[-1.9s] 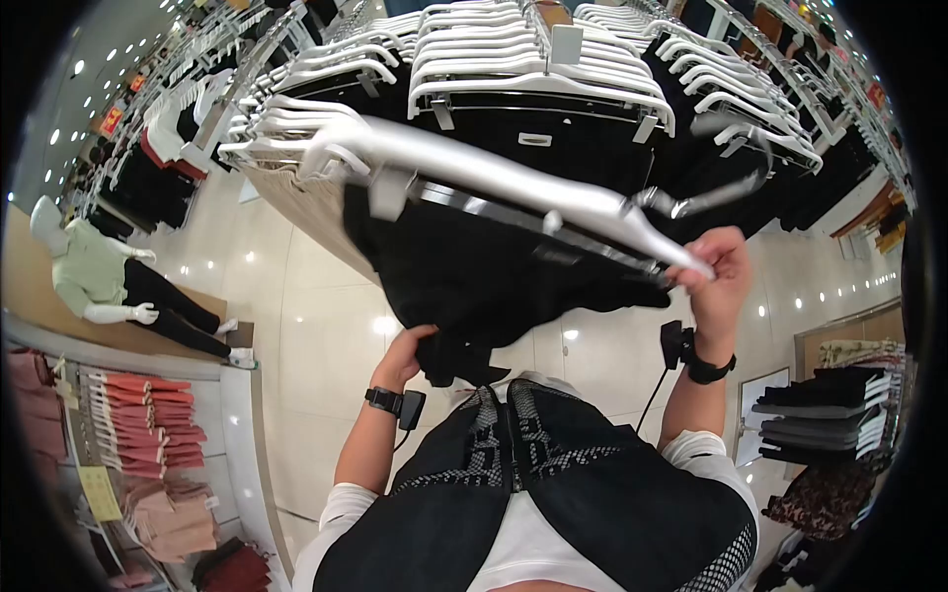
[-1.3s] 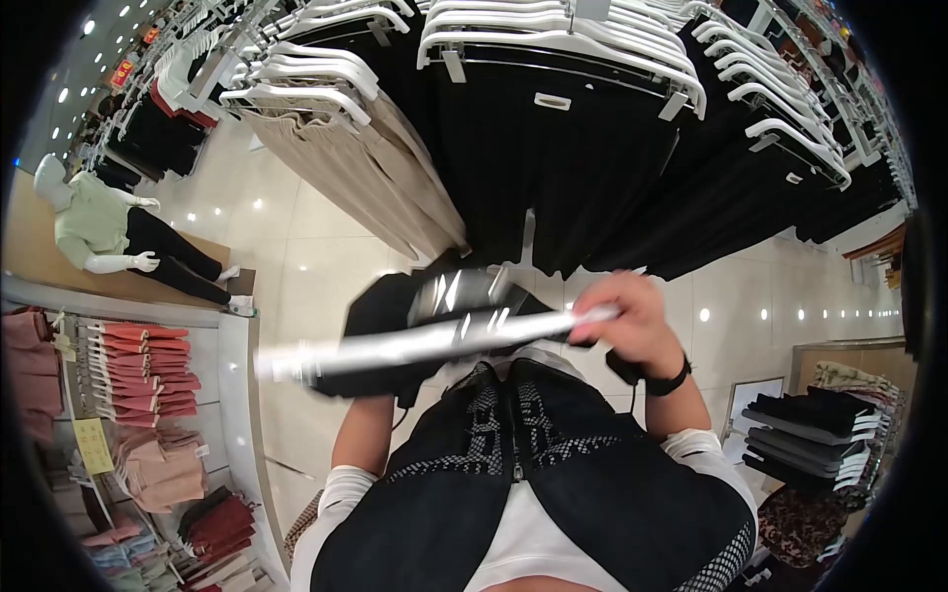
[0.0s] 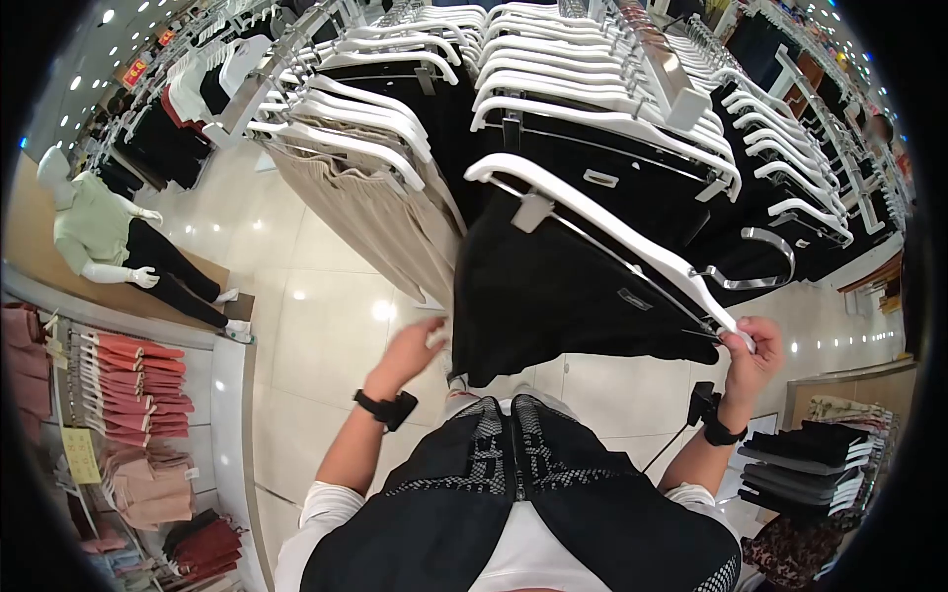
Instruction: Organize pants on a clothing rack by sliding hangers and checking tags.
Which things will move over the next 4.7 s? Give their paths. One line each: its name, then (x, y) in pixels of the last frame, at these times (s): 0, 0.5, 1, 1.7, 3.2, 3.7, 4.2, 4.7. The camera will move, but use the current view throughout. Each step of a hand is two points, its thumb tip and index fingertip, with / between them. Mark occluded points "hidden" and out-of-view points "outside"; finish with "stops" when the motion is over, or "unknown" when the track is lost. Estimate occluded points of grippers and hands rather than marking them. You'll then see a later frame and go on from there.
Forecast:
black pants on white hanger: (570, 303) (527, 238) (439, 179) (378, 81) (376, 92) stops
beige pants on white hanger: (432, 185) (432, 185) (432, 185) (432, 185) (432, 185) (433, 136) (532, 266) (569, 310)
pair of beige pants on white hangers: (378, 219) (372, 216) (307, 186) (321, 185) (319, 201) (318, 200) (330, 198) (371, 209)
left hand: (446, 341)/(444, 320) (416, 138)/(397, 98) (392, 174)/(383, 115) (411, 141)/(397, 102) (370, 178)/(353, 123) (364, 177)/(346, 130) (370, 169)/(354, 122) (393, 226)/(402, 201)
right hand: (725, 335)/(740, 326) (639, 280)/(654, 270) (493, 136)/(507, 128) (386, 65)/(400, 57) (375, 116)/(379, 99) (377, 100)/(391, 96) (560, 232)/(571, 244) (677, 314)/(688, 315)

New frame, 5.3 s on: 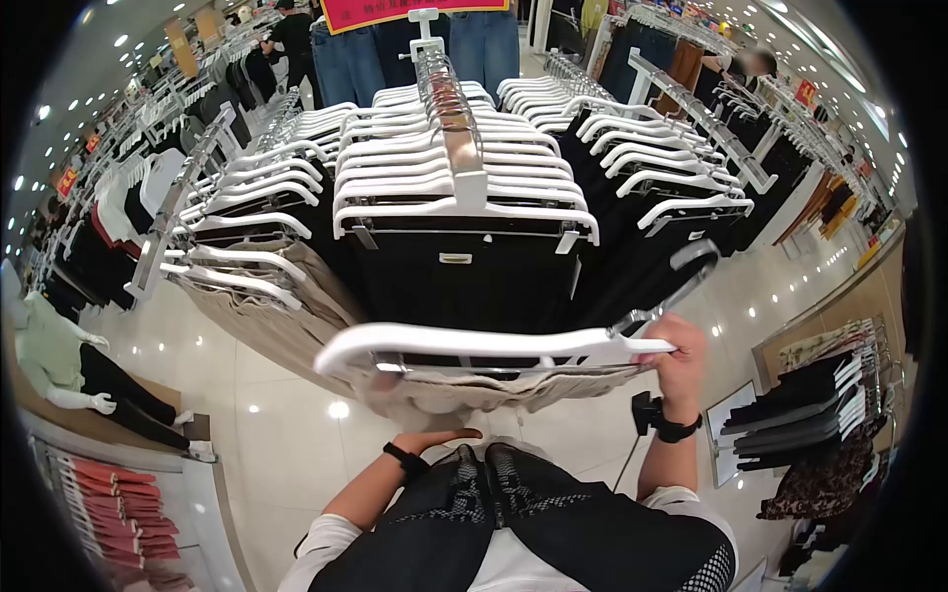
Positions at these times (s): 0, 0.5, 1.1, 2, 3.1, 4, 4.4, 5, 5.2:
beige pants on white hanger: (481, 392) (495, 379) (404, 449) (336, 488) (465, 386) (433, 337) (364, 334) (272, 254) (278, 249)
pair of beige pants on white hangers: (274, 326) (274, 326) (274, 326) (274, 326) (274, 326) (317, 348) (253, 332) (263, 325) (263, 324)
left hand: (476, 430)/(472, 398) (433, 443)/(445, 429) (385, 421)/(389, 405) (332, 453)/(342, 439) (406, 441)/(406, 426) (291, 290)/(276, 266) (278, 309)/(264, 284) stops
right hand: (632, 357)/(637, 351) (639, 345)/(642, 348) (561, 418)/(570, 411) (413, 532)/(424, 520) (606, 391)/(610, 395) (502, 305)/(510, 300) (363, 278)/(365, 273) (245, 237)/(257, 228) (253, 241)/(267, 229)

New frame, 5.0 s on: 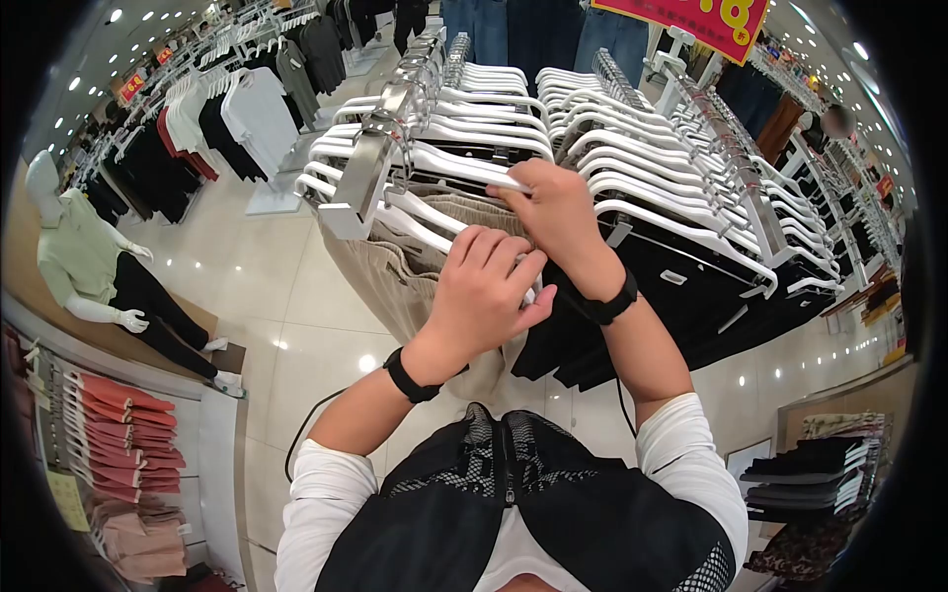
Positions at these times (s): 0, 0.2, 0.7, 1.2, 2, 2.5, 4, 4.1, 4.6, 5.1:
left hand: (540, 286)/(538, 258) (540, 288)/(541, 255) (540, 281)/(542, 240) (612, 328)/(630, 311) (654, 343)/(662, 326) (528, 430)/(520, 431) (614, 431)/(605, 434) (616, 438)/(608, 440) (612, 464)/(597, 464) (581, 448)/(575, 453)
right hand: (494, 191)/(511, 184) (492, 197)/(512, 188) (602, 238)/(607, 220) (685, 321)/(686, 310) (759, 307)/(770, 283) (735, 301)/(740, 293) (748, 334)/(741, 327) (752, 335)/(747, 327) (752, 329)/(744, 322) (743, 323)/(734, 320)

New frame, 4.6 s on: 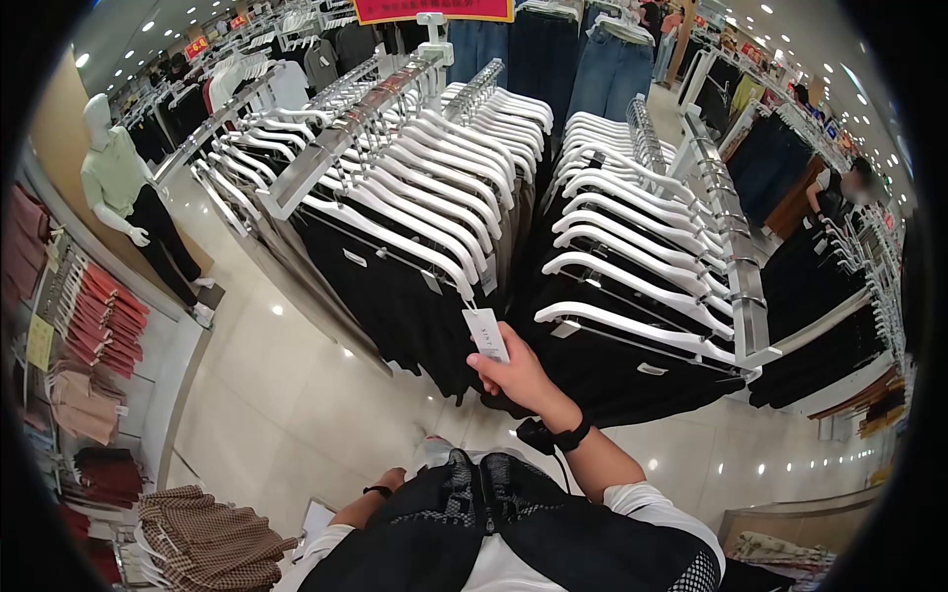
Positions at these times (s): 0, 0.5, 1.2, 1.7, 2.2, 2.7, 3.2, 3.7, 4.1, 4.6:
white price tag: (486, 334) (477, 333) (481, 340) (466, 352) (469, 350) (448, 325) stops
left hand: (413, 478)/(406, 473) (382, 443)/(381, 448) (382, 416)/(381, 418) stops
right hand: (470, 357)/(475, 347) (455, 342)/(461, 339) (459, 342)/(469, 347) (441, 364)/(456, 357) (447, 364)/(461, 357) (462, 340)/(476, 320) (450, 334)/(465, 332) (455, 326)/(463, 325) stops

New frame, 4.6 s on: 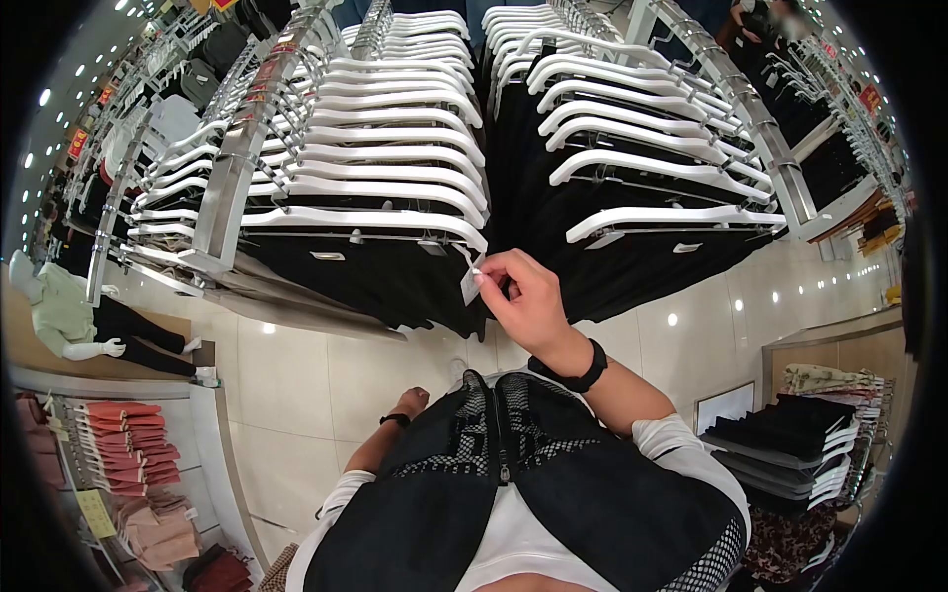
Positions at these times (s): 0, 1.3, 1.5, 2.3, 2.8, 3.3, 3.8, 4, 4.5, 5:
white price tag: (471, 283) (471, 286) (480, 282) (469, 284) (481, 293) (460, 287) (453, 284) stops
left hand: (425, 393)/(425, 396) (425, 399)/(425, 406) (426, 396)/(426, 403) (417, 390)/(416, 395) (407, 374)/(406, 377) (397, 386)/(397, 388) stops
right hand: (482, 278)/(484, 271) (481, 279)/(486, 279) (482, 279)/(488, 281) (473, 278)/(478, 276) (483, 290)/(485, 287) (456, 294)/(463, 289) stops

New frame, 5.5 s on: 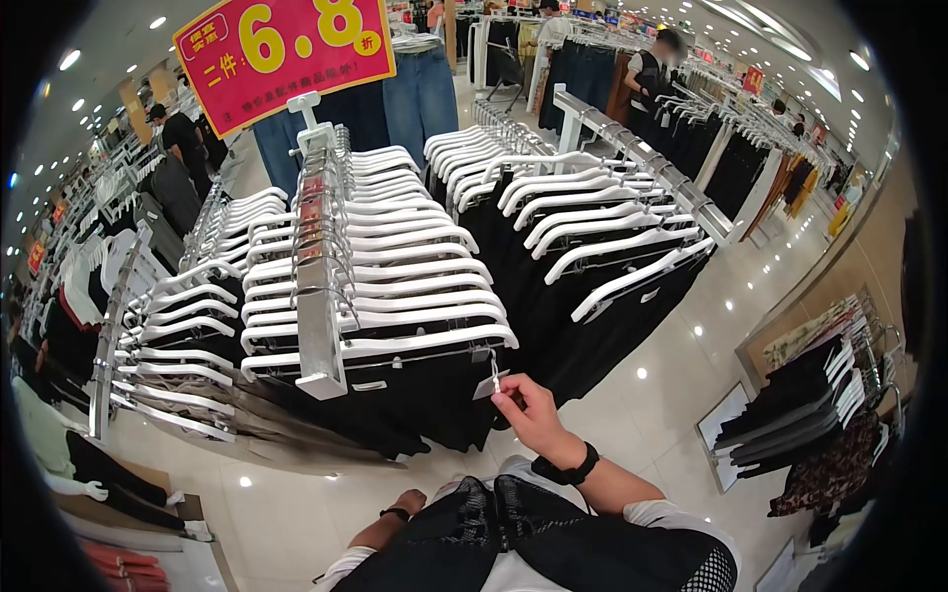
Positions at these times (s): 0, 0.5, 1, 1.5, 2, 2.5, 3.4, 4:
left hand: (425, 500)/(424, 501) (432, 503)/(430, 504) (502, 500)/(501, 502) (481, 469)/(473, 471) (425, 408)/(394, 394) (311, 367)/(332, 329) (296, 370)/(323, 318) (379, 404)/(356, 352)
right hand: (494, 397)/(496, 391) (512, 387)/(509, 391) (578, 385)/(570, 396) (587, 387)/(580, 395) (568, 384)/(546, 360) (519, 365)/(505, 343) (535, 357)/(522, 339) (583, 383)/(563, 371)

